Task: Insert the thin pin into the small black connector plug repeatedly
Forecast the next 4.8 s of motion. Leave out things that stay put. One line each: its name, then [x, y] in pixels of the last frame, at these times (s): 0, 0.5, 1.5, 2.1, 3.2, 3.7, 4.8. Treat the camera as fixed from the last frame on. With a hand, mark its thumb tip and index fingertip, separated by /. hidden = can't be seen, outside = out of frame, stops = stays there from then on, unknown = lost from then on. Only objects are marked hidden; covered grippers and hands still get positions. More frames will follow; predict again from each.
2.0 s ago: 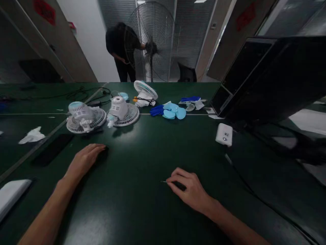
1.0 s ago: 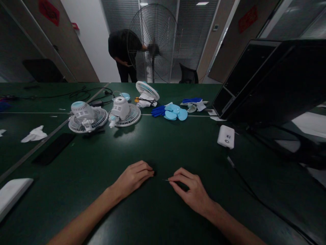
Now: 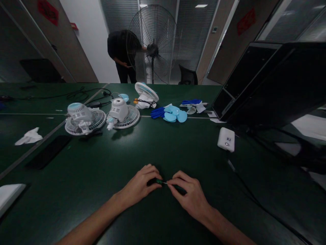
small black connector housing: [157, 182] [157, 183] [157, 180] [117, 156] [117, 156] [118, 156] [119, 154]
tiny green circuit board: [159, 182] [159, 183] [157, 200] [157, 200] [113, 153] hidden hidden
left hand: [161, 188]/[163, 183] [161, 189]/[162, 184] [161, 186]/[161, 182] [141, 195]/[153, 190] [113, 156]/[113, 151] [119, 157]/[119, 153] [118, 155]/[120, 152]

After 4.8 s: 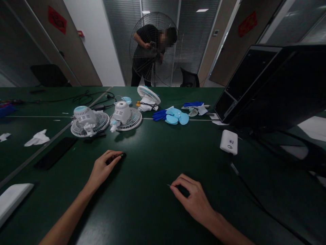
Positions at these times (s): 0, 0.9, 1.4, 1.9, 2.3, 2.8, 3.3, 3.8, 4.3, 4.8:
thin metal pin tool: [170, 185] [167, 188] [165, 187] [173, 180] [178, 177] [176, 177] stops
small black connector housing: [122, 155] [158, 187] [158, 188] [160, 187] [146, 176] [131, 165] [120, 156] [116, 157] stops
tiny green circuit board: hidden [160, 186] [162, 195] [186, 222] hidden hidden hidden [110, 153] [111, 154] [113, 156]
left hand: [121, 157]/[123, 154] [160, 192]/[163, 187] [161, 193]/[163, 189] [161, 195]/[166, 184] [172, 220]/[183, 217] [120, 164]/[129, 162] [120, 164]/[126, 160] [110, 153]/[110, 149] [113, 156]/[111, 152] [114, 157]/[113, 154]
right hand: [173, 186]/[172, 190] [173, 190]/[170, 192] [170, 188]/[168, 192] [177, 182]/[175, 185] [182, 179]/[181, 183] [181, 180]/[178, 182] stops

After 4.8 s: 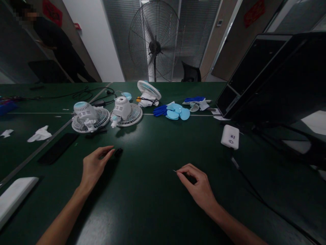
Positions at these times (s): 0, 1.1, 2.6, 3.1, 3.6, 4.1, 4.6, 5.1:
thin metal pin tool: [175, 171] [175, 172] [164, 185] [164, 185] [165, 185] [171, 176] [176, 172] [177, 173]
small black connector housing: [118, 152] [117, 150] [158, 184] [156, 183] [158, 183] [160, 184] [151, 170] [120, 147]
tiny green circuit board: [114, 150] hidden [160, 184] [157, 184] [159, 181] [170, 181] [153, 163] hidden
left hand: [116, 152]/[114, 149] [117, 152]/[117, 150] [162, 188]/[163, 185] [159, 188]/[162, 181] [159, 187]/[164, 177] [161, 190]/[165, 182] [148, 173]/[154, 168] [118, 152]/[120, 145]
right hand: [180, 173]/[178, 176] [180, 174]/[177, 176] [169, 186]/[166, 187] [169, 187]/[167, 188] [170, 186]/[167, 188] [175, 179]/[173, 181] [180, 174]/[178, 177] [180, 174]/[178, 177]

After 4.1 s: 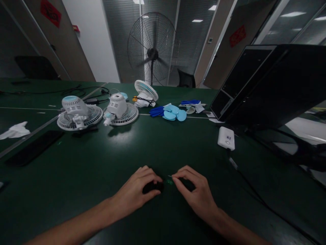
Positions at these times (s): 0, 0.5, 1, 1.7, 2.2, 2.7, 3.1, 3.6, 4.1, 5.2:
thin metal pin tool: [171, 176] [176, 171] [177, 172] [176, 172] [176, 173] [176, 173] [175, 173] [175, 174] [168, 182] [168, 182]
small black connector housing: [158, 186] [147, 170] [113, 146] [112, 147] [112, 147] [115, 147] [115, 148] [115, 148] [157, 182] [160, 186]
tiny green circuit board: [170, 182] [150, 162] hidden hidden [106, 139] [114, 145] [125, 154] [141, 166] [159, 181] hidden
left hand: [158, 193]/[163, 184] [144, 174]/[151, 169] [110, 151]/[112, 143] [111, 144]/[110, 142] [107, 141]/[104, 137] [115, 147]/[114, 144] [114, 148]/[114, 145] [114, 148]/[113, 145] [160, 187]/[163, 182] [160, 192]/[162, 187]
right hand: [175, 179]/[173, 181] [181, 173]/[178, 177] [181, 174]/[178, 178] [180, 174]/[178, 177] [180, 174]/[177, 178] [180, 174]/[177, 177] [180, 174]/[177, 178] [179, 176]/[177, 178] [175, 185]/[171, 186] [175, 185]/[171, 186]

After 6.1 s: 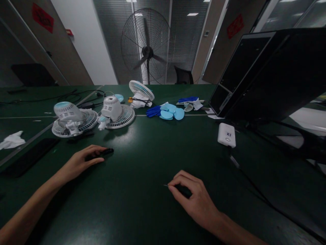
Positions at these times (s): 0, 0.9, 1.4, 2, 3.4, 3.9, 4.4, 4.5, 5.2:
small black connector housing: [107, 152] [111, 151] [111, 151] [111, 151] [113, 151] stops
left hand: [103, 159]/[107, 149] [105, 161]/[105, 157] [104, 158]/[103, 155] [101, 149]/[99, 145] [113, 152]/[110, 148] [112, 153]/[112, 147] [112, 157]/[115, 150] [113, 157]/[115, 151] [114, 155]/[116, 148]

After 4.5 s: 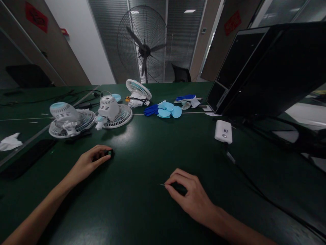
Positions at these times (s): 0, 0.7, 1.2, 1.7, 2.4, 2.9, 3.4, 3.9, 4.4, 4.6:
small black connector housing: [111, 153] [111, 152] [149, 178] [151, 182] [138, 174] [103, 150] stops
tiny green circuit board: [110, 153] [109, 152] [150, 177] [152, 182] hidden hidden hidden [97, 146] stops
left hand: [110, 156]/[112, 150] [111, 154]/[113, 148] [149, 181]/[154, 169] [155, 188]/[156, 183] [133, 176]/[140, 174] [102, 154]/[103, 145] [97, 153]/[95, 149] [97, 147]/[96, 144] stops

